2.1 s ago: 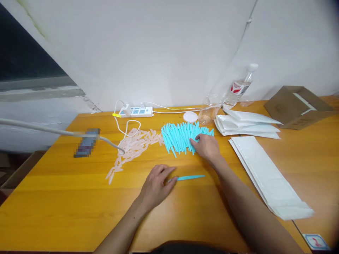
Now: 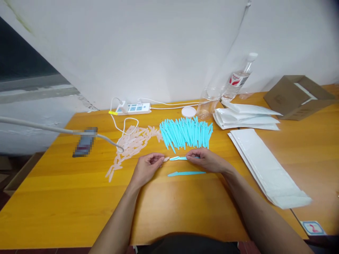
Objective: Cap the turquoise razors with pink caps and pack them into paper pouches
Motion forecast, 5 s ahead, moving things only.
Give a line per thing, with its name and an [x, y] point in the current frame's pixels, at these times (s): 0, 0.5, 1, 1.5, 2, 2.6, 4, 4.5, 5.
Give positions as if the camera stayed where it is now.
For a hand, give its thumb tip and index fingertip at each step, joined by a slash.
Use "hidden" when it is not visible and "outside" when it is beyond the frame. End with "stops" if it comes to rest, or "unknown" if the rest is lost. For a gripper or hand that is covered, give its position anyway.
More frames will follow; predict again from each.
turquoise razor: [187, 174] [187, 174] [190, 177] [187, 177] [187, 177] [187, 177] [191, 183] [187, 185] [187, 185]
turquoise razor: [185, 159] [183, 170] [191, 173] [186, 174] [186, 174] [186, 174] [191, 180] [186, 181] [186, 181]
turquoise razor: hidden hidden hidden [191, 141] [185, 159] [183, 161] [192, 177] [186, 177] [186, 177]
translucent pink cap: [166, 159] [167, 166] [168, 173] [169, 182] stops
translucent pink cap: hidden hidden hidden hidden [159, 154] [164, 161] hidden [172, 178] [172, 178]
left hand: [166, 158]/[166, 157] [176, 169]/[180, 165] [183, 182]/[191, 171] [154, 143]/[160, 141] [159, 155]/[159, 157] [164, 160]/[165, 165] [183, 190]/[190, 174] [155, 139]/[161, 136] [156, 138]/[159, 138]
right hand: [187, 157]/[189, 164] [184, 166]/[186, 173] [189, 130]/[192, 129] [191, 143]/[190, 144] [186, 161]/[181, 162] [185, 164]/[180, 165] [188, 133]/[190, 133] [187, 133]/[188, 134] [184, 158]/[183, 160]

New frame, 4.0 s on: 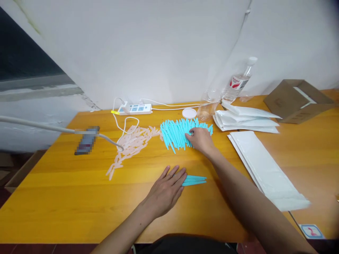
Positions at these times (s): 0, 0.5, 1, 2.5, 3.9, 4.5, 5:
turquoise razor: [190, 180] [183, 182] stops
turquoise razor: [191, 177] [183, 177] stops
turquoise razor: hidden hidden [184, 155] [181, 171] [181, 174] stops
translucent pink cap: hidden hidden [160, 149] [160, 149] [162, 158] [164, 158] [166, 158]
left hand: [182, 190]/[189, 174] [156, 139]/[161, 137] [156, 138]/[159, 139] [171, 172]/[174, 165] [159, 158]/[162, 158] [160, 159]/[162, 159] [161, 160]/[163, 162]
right hand: [188, 134]/[190, 134] [187, 134]/[188, 135] [183, 158]/[182, 161] [183, 166]/[184, 172] [183, 131]/[186, 131] [185, 158]/[183, 160] [185, 159]/[182, 159]

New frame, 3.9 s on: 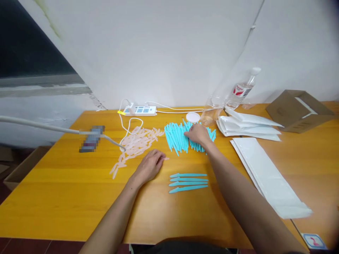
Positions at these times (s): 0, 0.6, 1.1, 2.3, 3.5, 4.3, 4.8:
turquoise razor: hidden [188, 159] [187, 160] [187, 168] [188, 176] stops
turquoise razor: hidden hidden hidden hidden hidden [196, 154] [187, 158]
translucent pink cap: [166, 159] [167, 159] [169, 159] [176, 169] [174, 176] stops
left hand: [163, 158]/[165, 159] [164, 160]/[166, 160] [166, 161]/[166, 163] [172, 168]/[172, 171] [153, 145]/[154, 142] [151, 140]/[151, 142] [166, 155]/[169, 156]
right hand: [187, 133]/[190, 133] [189, 160]/[186, 162] [189, 161]/[185, 162] [186, 168]/[186, 172] [192, 132]/[193, 134] [192, 152]/[188, 152] [189, 160]/[183, 158]

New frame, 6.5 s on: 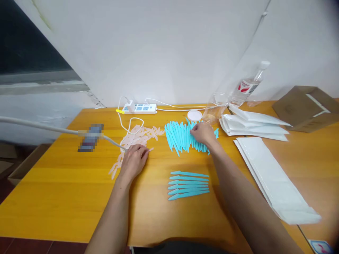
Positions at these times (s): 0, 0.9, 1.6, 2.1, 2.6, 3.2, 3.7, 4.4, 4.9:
turquoise razor: [189, 194] [189, 194] [189, 194] [189, 198] [190, 201] stops
turquoise razor: [189, 190] [189, 190] [189, 190] [188, 193] [189, 197] stops
turquoise razor: [192, 128] [191, 158] [188, 168] [191, 175] [186, 176] stops
turquoise razor: hidden hidden hidden hidden [197, 128] [192, 155] [189, 156] [188, 172] [186, 173]
translucent pink cap: [174, 198] [174, 198] [174, 198] [174, 201] [175, 206] stops
translucent pink cap: [173, 193] [173, 193] [173, 193] [173, 195] [174, 200] stops
translucent pink cap: [173, 188] [173, 188] [173, 188] [173, 190] [173, 195] stops
translucent pink cap: [150, 150] [171, 156] [177, 166] [174, 171] [172, 176] stops
translucent pink cap: hidden hidden hidden hidden hidden [164, 151] [170, 156] [177, 171] [172, 173]
left hand: [148, 152]/[149, 152] [168, 158]/[168, 157] [174, 166]/[176, 167] [184, 179]/[191, 179] [142, 151]/[142, 149] [161, 153]/[163, 150] [170, 158]/[172, 155] [174, 171]/[182, 170] [161, 158]/[165, 155]
right hand: [193, 132]/[193, 133] [194, 159]/[196, 164] [191, 166]/[196, 171] [191, 138]/[193, 137] [196, 132]/[195, 135] [199, 154]/[199, 160] [195, 156]/[197, 162] [198, 146]/[199, 150] [194, 134]/[198, 136]

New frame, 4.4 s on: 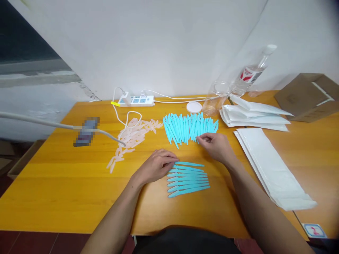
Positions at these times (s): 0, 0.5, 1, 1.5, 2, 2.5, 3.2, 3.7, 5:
turquoise razor: hidden hidden [200, 121] [194, 143] [191, 149] [191, 148] [187, 154] [187, 161] [185, 162]
left hand: [173, 163]/[181, 162] [159, 151]/[164, 148] [136, 145]/[135, 143] [135, 145]/[135, 145] [135, 145]/[134, 145] [135, 146]/[135, 146] [172, 155]/[173, 155] [170, 161]/[174, 156] [170, 169]/[173, 158]
right hand: [197, 138]/[198, 142] [193, 126]/[197, 129] [196, 124]/[198, 127] [194, 147]/[195, 147] [191, 151]/[193, 154] [192, 152]/[193, 155] [190, 155]/[190, 162] [191, 160]/[194, 165] [190, 167]/[186, 156]

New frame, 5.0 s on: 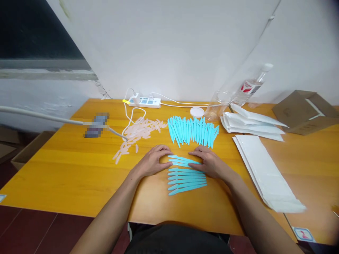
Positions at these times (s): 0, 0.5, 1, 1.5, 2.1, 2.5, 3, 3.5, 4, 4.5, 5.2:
turquoise razor: [185, 162] [185, 162] [185, 162] [185, 162] [185, 162] [185, 162] [185, 162] [185, 162] [185, 162] [166, 152] hidden
turquoise razor: [185, 159] [185, 159] [185, 159] [185, 159] [185, 160] [185, 160] [184, 160] [158, 150] hidden hidden hidden
translucent pink cap: [173, 160] [173, 160] [173, 160] [173, 160] [173, 160] [173, 160] [173, 160] [173, 160] [173, 160] [150, 155] hidden
translucent pink cap: [173, 157] [173, 157] [173, 157] hidden hidden hidden [174, 159] [143, 154] hidden hidden hidden
white paper pouch: [268, 173] [268, 173] [261, 168] [253, 162] [240, 151] [224, 154] [218, 155] [214, 157] [209, 156] stops
left hand: [172, 164]/[175, 155] [172, 176]/[177, 156] [173, 164]/[176, 152] [179, 169]/[184, 159] [213, 155]/[214, 150] [213, 151]/[210, 148] [171, 158]/[172, 159] [140, 157]/[138, 157] [173, 155]/[173, 154] [147, 158]/[146, 159] [170, 166]/[171, 164]
right hand: [191, 164]/[188, 155] [191, 175]/[187, 151] [233, 149]/[253, 141] unknown

